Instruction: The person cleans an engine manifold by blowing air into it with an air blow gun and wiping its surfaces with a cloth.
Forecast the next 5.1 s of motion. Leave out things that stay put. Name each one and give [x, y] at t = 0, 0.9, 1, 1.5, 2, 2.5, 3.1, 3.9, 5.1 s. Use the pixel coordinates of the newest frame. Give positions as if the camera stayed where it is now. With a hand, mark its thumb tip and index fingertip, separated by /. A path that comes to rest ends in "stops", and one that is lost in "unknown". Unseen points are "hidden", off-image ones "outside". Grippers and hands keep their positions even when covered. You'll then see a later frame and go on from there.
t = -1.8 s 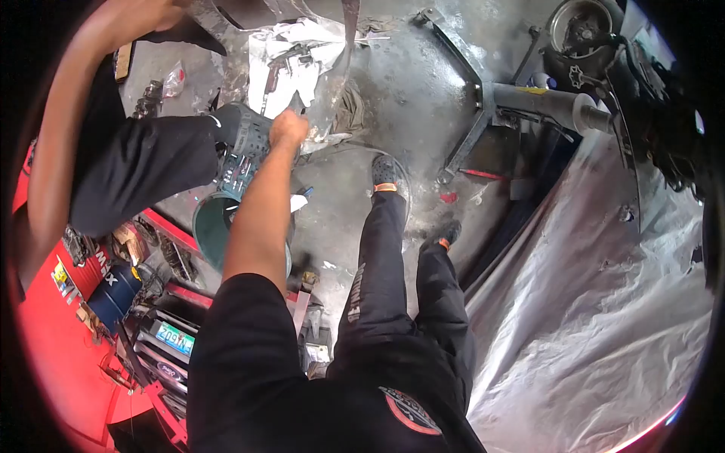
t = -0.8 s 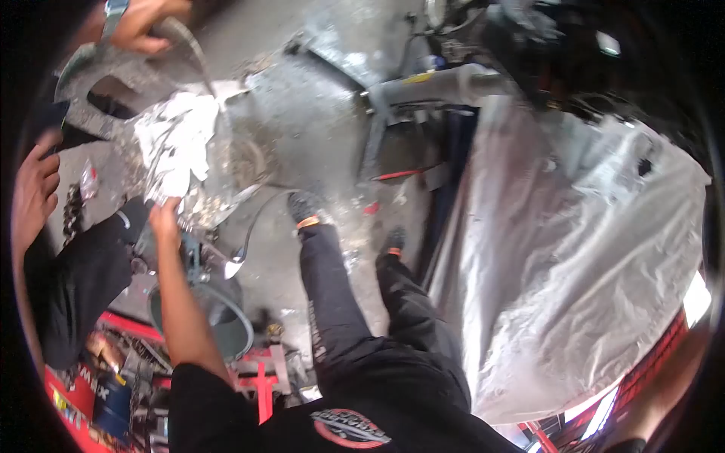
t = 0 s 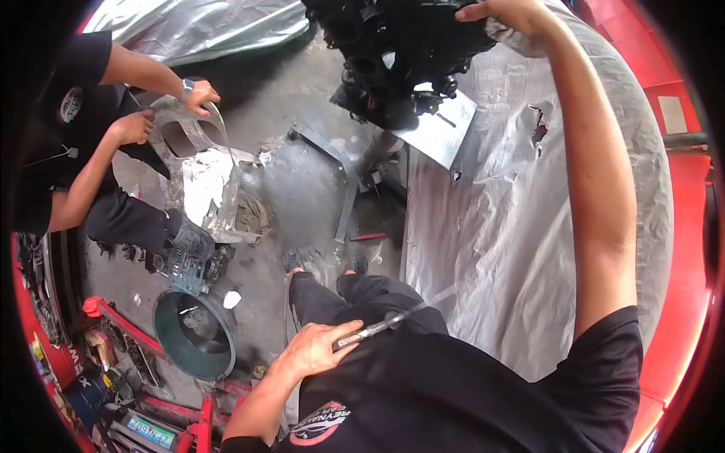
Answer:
metal air blow gun: [385, 325] [408, 143] [406, 139] [414, 145] [415, 156] [421, 160] [430, 140] [336, 155] [415, 154]
black intake manifold: [397, 48] [398, 25] [397, 28] [394, 32] [396, 31] [398, 33] [398, 27] [396, 20] [396, 17]
left hand: [352, 348]/[354, 323] [410, 163]/[391, 163] [410, 161]/[391, 161] [416, 174]/[397, 174] [415, 187]/[397, 186] [419, 191]/[404, 185] [426, 178]/[409, 173] [327, 231]/[317, 205] [397, 231]/[373, 192]
right hand: [467, 14]/outside [472, 13]/[480, 9] [474, 14]/[482, 9] [471, 11]/[480, 1] [469, 11]/outside [470, 14]/outside [468, 12]/outside [465, 14]/outside [463, 14]/outside

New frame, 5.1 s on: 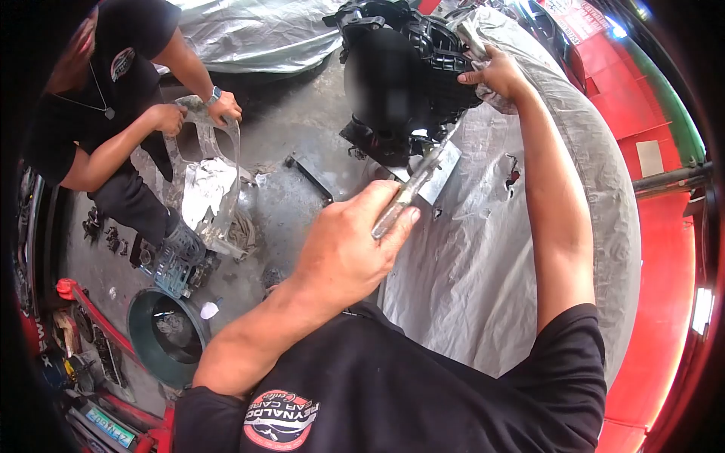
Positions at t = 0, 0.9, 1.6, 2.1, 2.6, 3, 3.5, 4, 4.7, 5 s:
metal air blow gun: [425, 170] [407, 149] [334, 236] [353, 203] [346, 192] [362, 185] [361, 181] [345, 189] [364, 180] [359, 193]
black intake manifold: [410, 74] [403, 72] [408, 81] [408, 83] [410, 89] [408, 81] [411, 79] [407, 75] stops
left hand: [412, 212]/[397, 190] [405, 206]/[387, 179] [332, 267]/[320, 250] [354, 245]/[337, 226] [346, 229]/[332, 211] [361, 215]/[348, 204] [359, 216]/[349, 209] [346, 227]/[337, 216] [365, 212]/[354, 202] [362, 232]/[350, 215]
right hand: [461, 78]/[477, 50] [470, 65]/[473, 51] [464, 63]/[480, 53] [462, 66]/[479, 49] [463, 64]/[478, 54] stops

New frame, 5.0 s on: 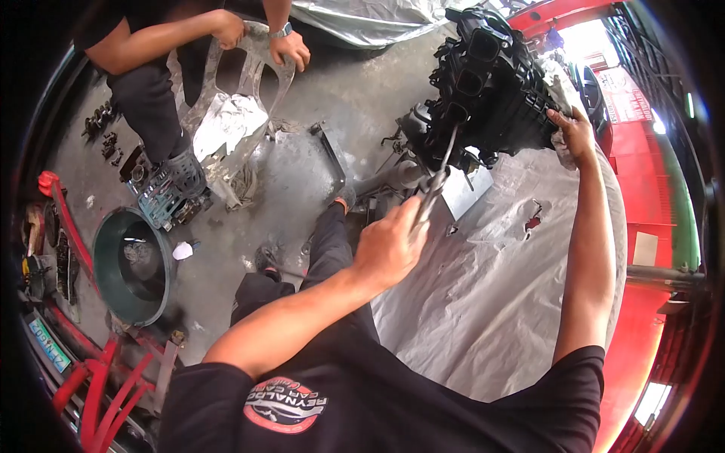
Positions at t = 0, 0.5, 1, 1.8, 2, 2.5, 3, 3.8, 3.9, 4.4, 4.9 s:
metal air blow gun: [436, 185] [430, 153] [434, 157] [416, 190] [388, 241] [386, 248] [424, 158] [449, 121] [443, 130] [478, 137] [479, 133]
left hand: [424, 223]/[417, 203] [420, 187]/[413, 169] [421, 193]/[415, 177] [398, 229]/[397, 211] [364, 271]/[364, 250] [364, 277]/[365, 261] [410, 218]/[402, 180] [453, 164]/[436, 143] [448, 181]/[430, 154] [474, 188]/[458, 161] [478, 183]/[467, 154]

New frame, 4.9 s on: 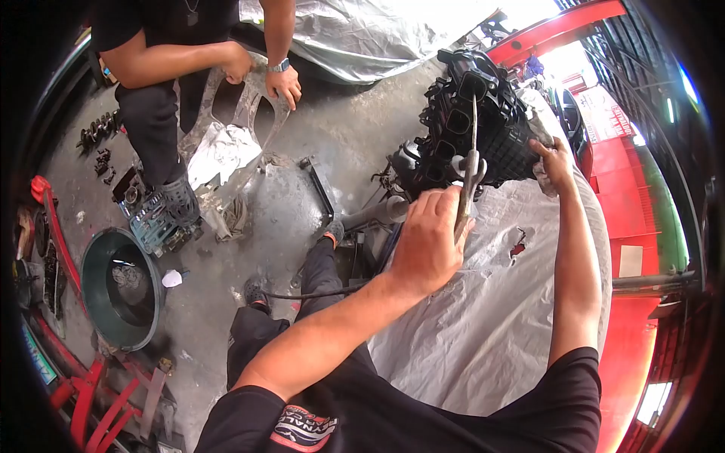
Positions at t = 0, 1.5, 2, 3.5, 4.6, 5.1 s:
metal air blow gun: [470, 172] [451, 203] [445, 194] [452, 203] [377, 276] [414, 226]
left hand: [470, 216]/[460, 191] [442, 253]/[436, 217] [444, 241]/[434, 206] [445, 250]/[439, 215] [375, 305]/[367, 281] [414, 253]/[401, 237]

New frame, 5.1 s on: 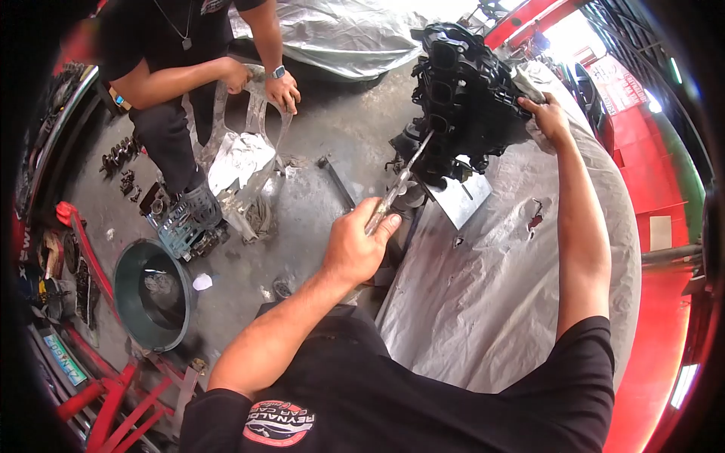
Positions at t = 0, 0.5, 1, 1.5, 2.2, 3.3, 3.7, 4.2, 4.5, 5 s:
metal air blow gun: [395, 190] [416, 187] [415, 179] [417, 174] [416, 196] [432, 185] [429, 198] [429, 204] [423, 202] [429, 191]
left hand: [397, 216]/[385, 203] [422, 214]/[408, 204] [415, 206]/[405, 195] [424, 199]/[414, 186] [417, 229]/[408, 207] [436, 216]/[426, 200] [432, 227]/[423, 214] [429, 231]/[419, 217] [427, 231]/[417, 211] [436, 215]/[426, 204]

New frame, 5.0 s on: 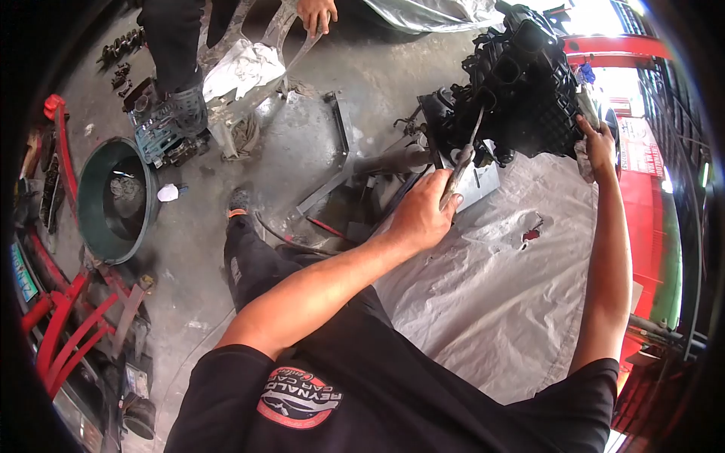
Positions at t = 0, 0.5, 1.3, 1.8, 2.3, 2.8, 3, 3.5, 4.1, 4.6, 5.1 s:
metal air blow gun: [461, 165] [443, 190] [447, 153] [421, 190] [424, 179] [433, 167] [434, 167] [445, 173] [450, 171] [452, 174] [445, 190]
left hand: [460, 195]/[452, 178] [439, 219]/[432, 196] [444, 178]/[436, 168] [416, 214]/[410, 194] [420, 201]/[413, 184] [429, 191]/[421, 182] [429, 194]/[422, 183] [436, 203]/[429, 189] [443, 199]/[435, 185] [447, 202]/[441, 184] [436, 216]/[433, 196]

